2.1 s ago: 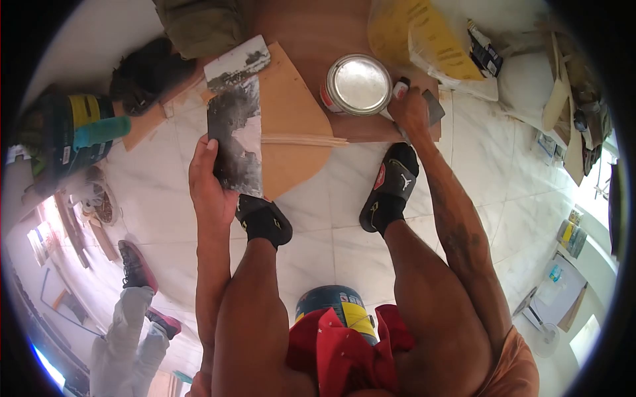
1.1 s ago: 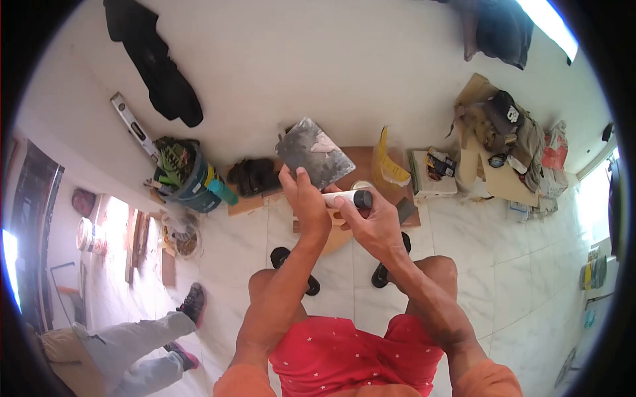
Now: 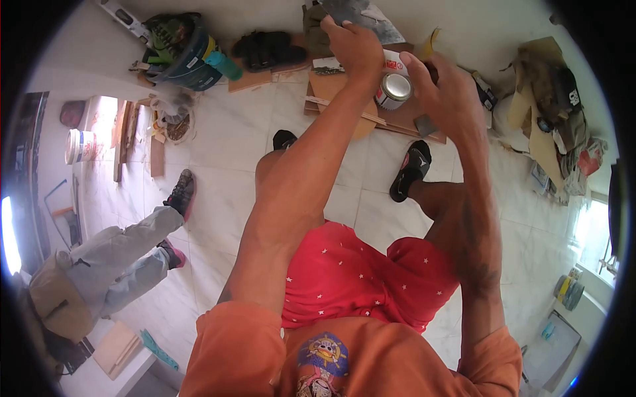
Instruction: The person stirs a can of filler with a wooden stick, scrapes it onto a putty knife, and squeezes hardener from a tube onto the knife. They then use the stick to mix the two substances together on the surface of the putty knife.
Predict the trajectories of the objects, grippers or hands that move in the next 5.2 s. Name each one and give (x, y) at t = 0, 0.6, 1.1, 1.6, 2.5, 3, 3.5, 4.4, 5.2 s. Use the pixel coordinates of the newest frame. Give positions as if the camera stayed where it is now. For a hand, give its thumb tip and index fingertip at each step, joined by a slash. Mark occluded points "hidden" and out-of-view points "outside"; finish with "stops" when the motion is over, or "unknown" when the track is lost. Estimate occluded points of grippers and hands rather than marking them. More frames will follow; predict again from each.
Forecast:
wide metal putty knife: (363, 18) (367, 25) (369, 28) (373, 32) (370, 28) (358, 21) (352, 19) (378, 33) (416, 70)
white hardener tube: (392, 63) (391, 65) (389, 67) (393, 70) (383, 67) (350, 61) (349, 61) (390, 84) (483, 91)
black tube cap: (425, 70) (416, 71) (412, 73) (415, 78) (437, 80) (403, 87) (392, 88) hidden hidden
left hand: (344, 21)/(329, 17) (348, 28)/(336, 25) (349, 30)/(338, 27) (358, 33)/(350, 30) (352, 33)/(350, 28) (338, 29)/(331, 33) (330, 25)/(329, 24) (356, 38)/(356, 33) (403, 49)/(402, 52)
right hand: (409, 64)/(420, 69) (407, 81)/(413, 60) (402, 86)/(411, 63) (414, 89)/(411, 67) (435, 91)/(435, 74) (405, 89)/(406, 82) (395, 94)/(396, 85) (380, 93)/(392, 68) (481, 95)/(478, 94)

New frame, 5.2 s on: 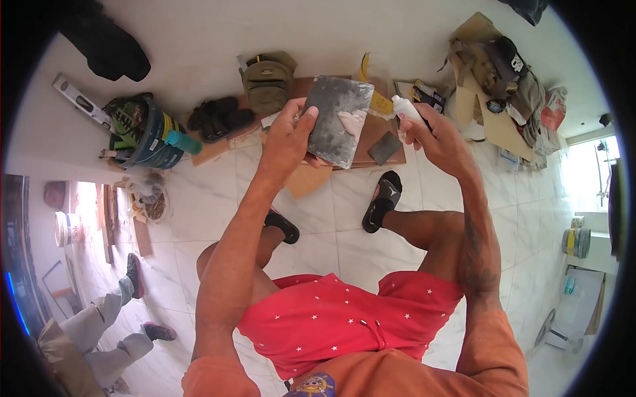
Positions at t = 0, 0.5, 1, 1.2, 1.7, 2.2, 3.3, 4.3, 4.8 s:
white hardener tube: (408, 114) (400, 123) stops
right hand: (405, 121)/(406, 118) (398, 132)/(398, 126) (397, 132)/(397, 126) (400, 131)/(399, 126) (402, 128)/(397, 127) (405, 127)/(397, 126) (396, 127)/(399, 125) (397, 128)/(399, 124) (401, 126)/(397, 123)

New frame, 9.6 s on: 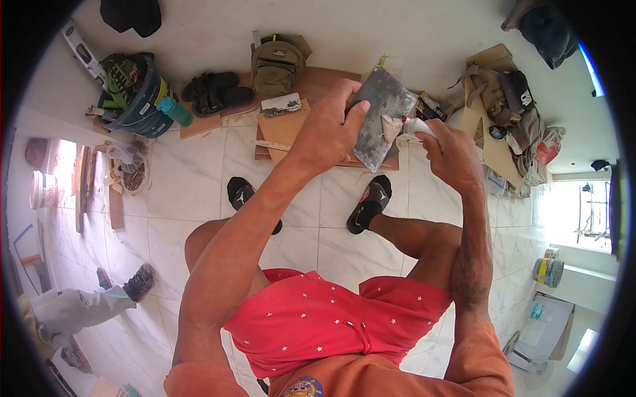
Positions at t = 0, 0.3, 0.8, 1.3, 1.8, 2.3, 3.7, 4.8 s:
wide metal putty knife: (379, 117) (378, 118) (342, 75) (328, 63) (282, 67) (268, 67) (252, 53) (244, 49)
white hardener tube: (421, 129) (418, 131) (417, 125) (335, 133) (285, 120) (281, 115) (295, 116) (287, 114)
black tube cap: hidden hidden hidden hidden (347, 119) (345, 120) (316, 123) (306, 123)
left hand: (367, 106)/(365, 103) (369, 108)/(366, 103) (321, 77)/(324, 72) (308, 76)/(315, 72) (261, 78)/(266, 77) (250, 79)/(253, 76) (239, 67)/(234, 63) (229, 61)/(224, 59)
right hand: (422, 136)/(427, 135) (420, 137)/(426, 134) (417, 120)/(414, 114) (338, 148)/(346, 117) (376, 114)/(373, 103) (344, 130)/(343, 121) (318, 119)/(333, 121) (307, 132)/(324, 119)

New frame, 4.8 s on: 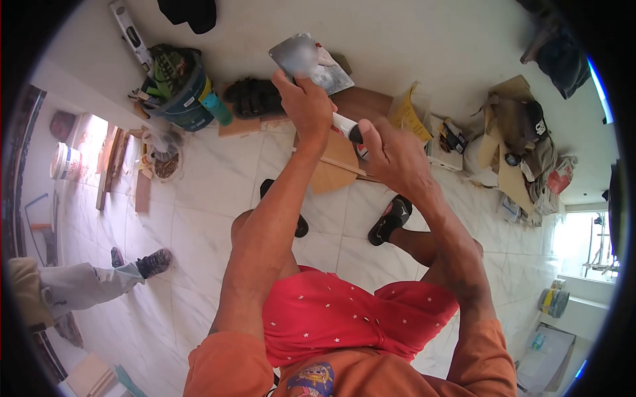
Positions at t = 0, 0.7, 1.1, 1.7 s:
black tube cap: (357, 134) (361, 137) (370, 138) (361, 144)
left hand: (300, 73)/(292, 70) (304, 71)/(297, 68) (309, 71)/(301, 66) (308, 65)/(300, 60)
right hand: (358, 142)/(372, 133) (352, 138)/(371, 140) (355, 139)/(373, 149) (370, 122)/(362, 158)

